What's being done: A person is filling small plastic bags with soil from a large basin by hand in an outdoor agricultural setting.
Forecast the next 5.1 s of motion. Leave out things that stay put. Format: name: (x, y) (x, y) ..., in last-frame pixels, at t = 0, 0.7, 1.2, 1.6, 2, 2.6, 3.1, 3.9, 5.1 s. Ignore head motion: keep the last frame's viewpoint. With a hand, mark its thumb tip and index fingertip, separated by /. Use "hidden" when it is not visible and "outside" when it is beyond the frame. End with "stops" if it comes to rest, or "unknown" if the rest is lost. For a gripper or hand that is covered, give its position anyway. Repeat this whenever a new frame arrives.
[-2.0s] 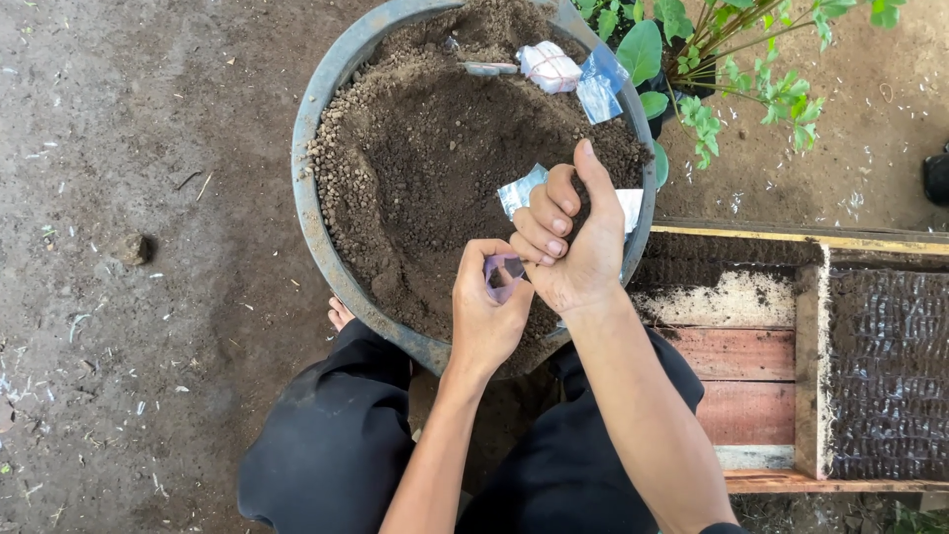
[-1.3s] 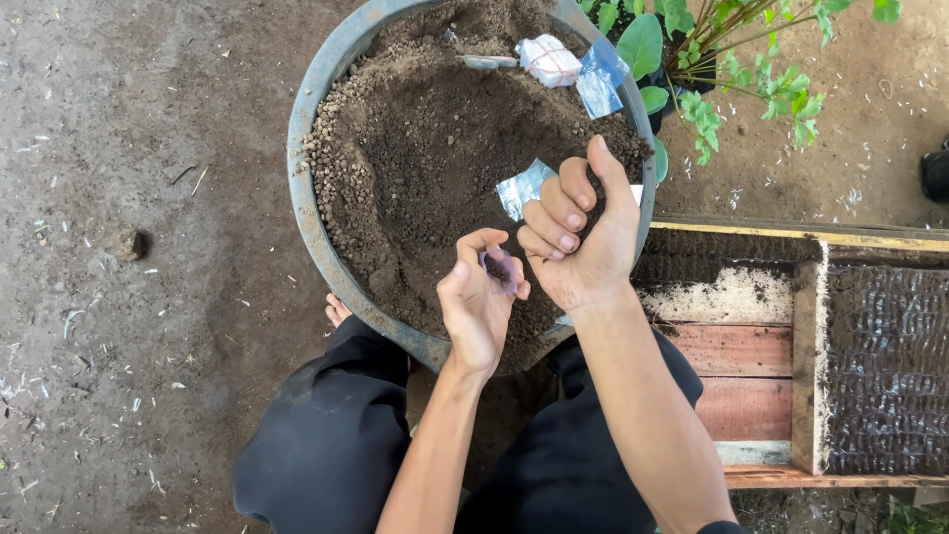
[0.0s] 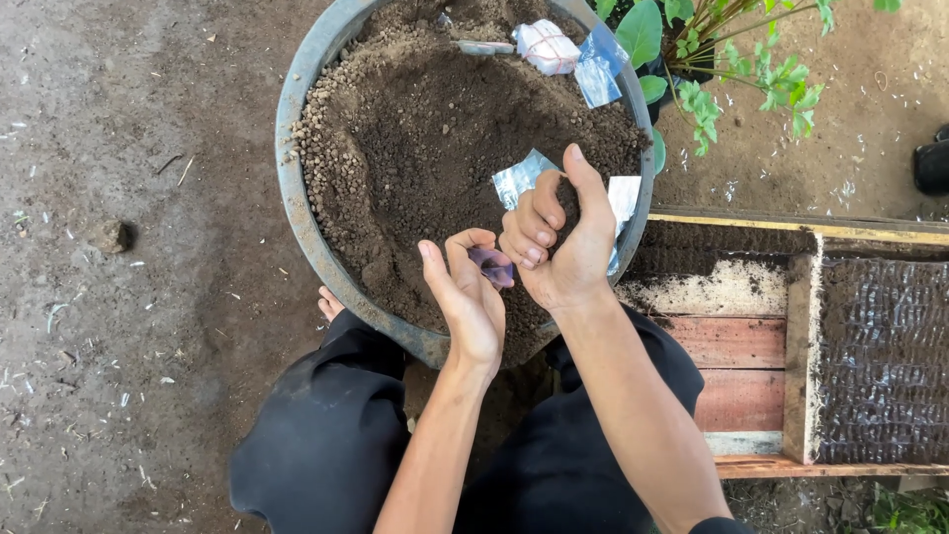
small clear plastic soil bag: (492, 267) (500, 265) (499, 267) (497, 268) (492, 268) (491, 266) (490, 267) (493, 266) (448, 263)
left hand: (414, 245)/(487, 237) (424, 238)/(496, 235) (429, 238)/(497, 236) (426, 238)/(495, 235) (423, 238)/(490, 231) (415, 243)/(487, 231) (416, 245)/(487, 228) (415, 247)/(486, 229) (364, 244)/(429, 230)
right hand: (577, 150)/(558, 223) (600, 144)/(580, 217) (599, 146)/(576, 219) (600, 144)/(573, 222) (596, 145)/(574, 220) (583, 149)/(569, 223) (576, 152)/(566, 226) (571, 160)/(567, 233) (465, 239)/(453, 257)

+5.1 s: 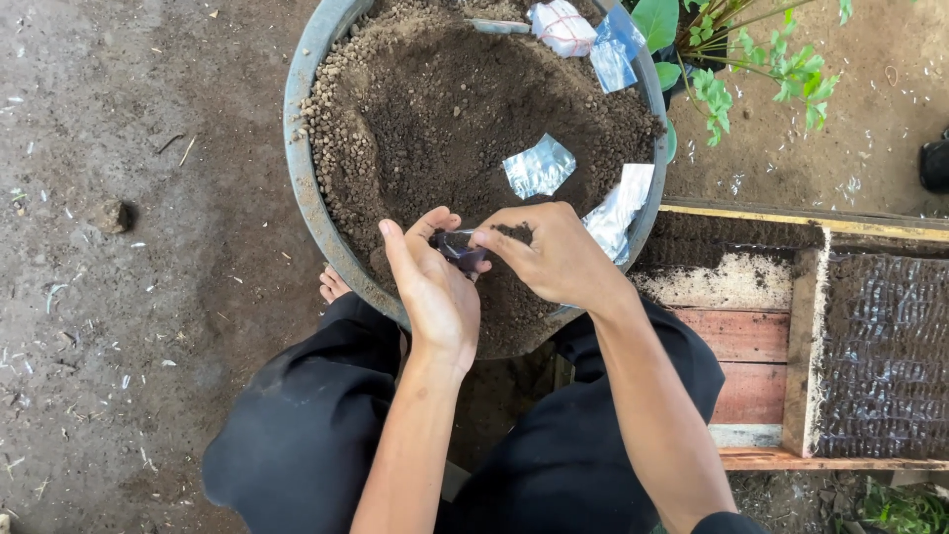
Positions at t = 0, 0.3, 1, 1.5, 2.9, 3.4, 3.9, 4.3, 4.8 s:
small clear plastic soil bag: (461, 249) (466, 252) (473, 255) (473, 251) hidden hidden hidden (533, 275) (537, 271)
left hand: (376, 227)/(441, 215) (384, 221)/(449, 213) (400, 222)/(461, 215) (422, 227)/(473, 213) unknown
right hand: (480, 224)/(466, 243) (502, 239)/(486, 248) (500, 240)/(479, 240) (494, 254)/(468, 233) (534, 291)/(529, 285) unknown

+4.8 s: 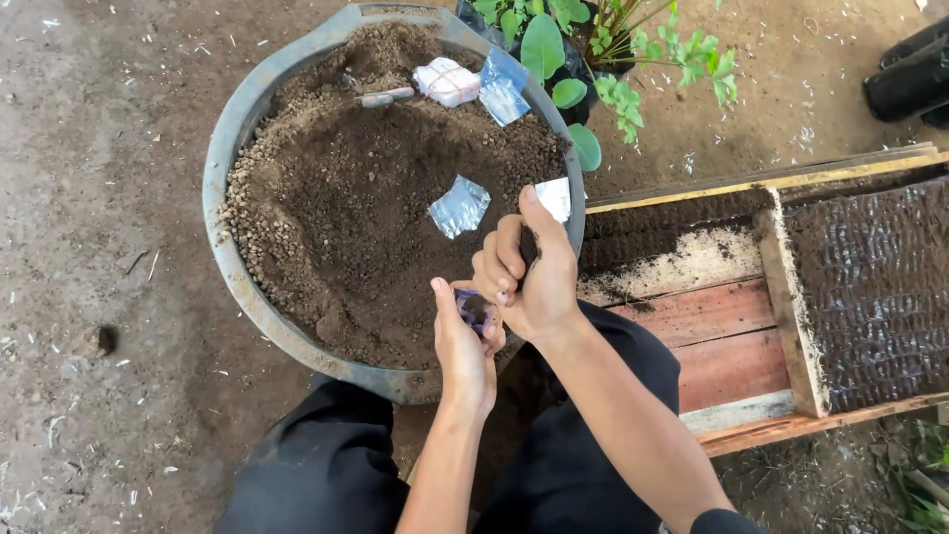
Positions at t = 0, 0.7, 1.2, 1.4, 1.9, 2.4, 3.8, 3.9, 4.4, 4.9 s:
small clear plastic soil bag: (473, 311) (473, 317) (482, 304) (482, 306) (482, 308) (480, 308) (395, 299) (390, 298) (437, 290) (423, 285)
left hand: (436, 280)/(485, 300) (438, 277)/(490, 276) (449, 268)/(490, 298) (443, 263)/(490, 301) (443, 273)/(492, 298) (435, 271)/(486, 295) (376, 258)/(410, 279) (367, 268)/(405, 286) (396, 259)/(445, 282) (392, 259)/(434, 261)
right hand: (529, 187)/(517, 272) (522, 197)/(524, 286) (549, 177)/(533, 261) (553, 179)/(527, 270) (554, 182)/(524, 266) (553, 194)/(514, 279) (425, 152)/(444, 201) (434, 154)/(461, 206) (480, 161)/(470, 244) (430, 264)/(430, 233)

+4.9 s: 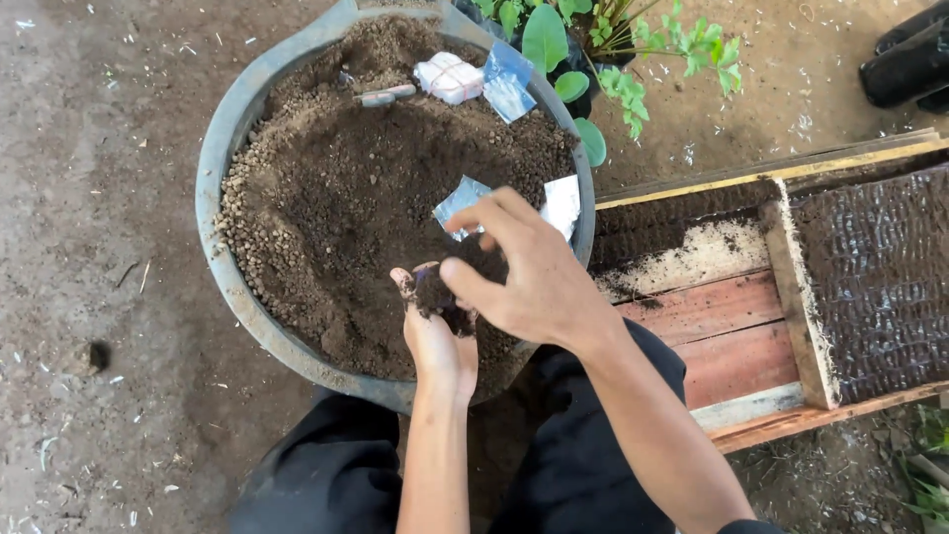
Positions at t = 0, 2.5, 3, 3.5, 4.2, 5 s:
small clear plastic soil bag: (434, 294) (697, 240) (694, 235) hidden hidden hidden
right hand: (448, 275)/(446, 240) (711, 232)/(700, 223) (703, 234)/(700, 217) (673, 276)/(639, 292) (661, 264)/(616, 272) (688, 257)/(636, 262)

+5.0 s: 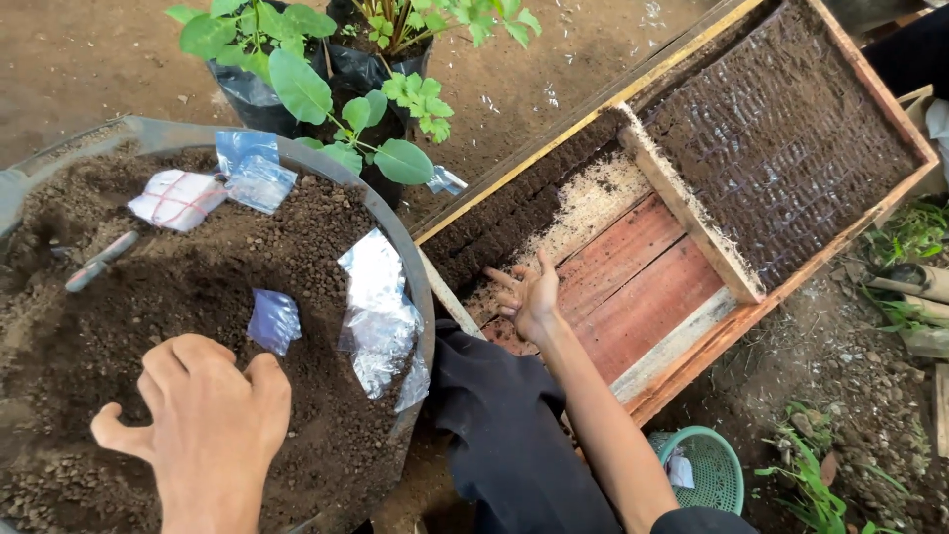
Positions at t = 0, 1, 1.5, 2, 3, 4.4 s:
left hand: (245, 364)/(217, 369) (253, 359)/(235, 368) (257, 354)/(227, 374) (261, 345)/(212, 371) (257, 349)/(204, 372) (163, 409)/(6, 381)
right hand: (544, 244)/(507, 262) (565, 240)/(535, 250) (575, 238)/(539, 244) (576, 235)/(546, 247) (589, 226)/(558, 232) (262, 339)/(202, 321)

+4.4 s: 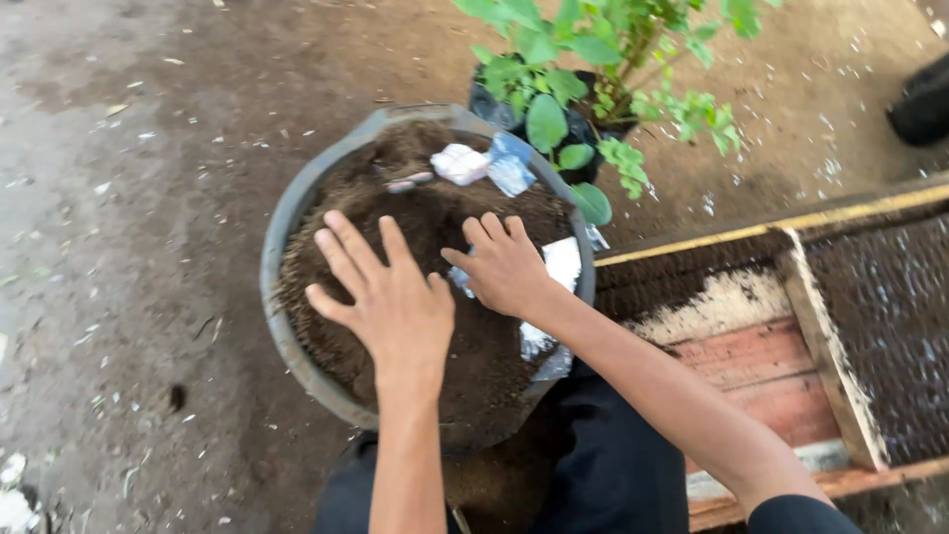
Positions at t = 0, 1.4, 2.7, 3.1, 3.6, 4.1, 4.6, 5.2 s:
small clear plastic bag: hidden (521, 238) (490, 196) (504, 209) (519, 237) (515, 225) stops
left hand: (433, 285)/(384, 223) (475, 250)/(453, 237) (488, 217)/(492, 234) (499, 231)/(499, 243) (518, 227)/(525, 216) (514, 225)/(513, 235) (511, 226)/(502, 232) (504, 228)/(493, 226)
right hand: (469, 279)/(446, 247) (526, 232)/(525, 226) (532, 238)/(532, 243) (526, 222)/(520, 188) (505, 233)/(517, 222) (519, 234)/(552, 213) (520, 233)/(517, 231) (519, 239)/(512, 224)

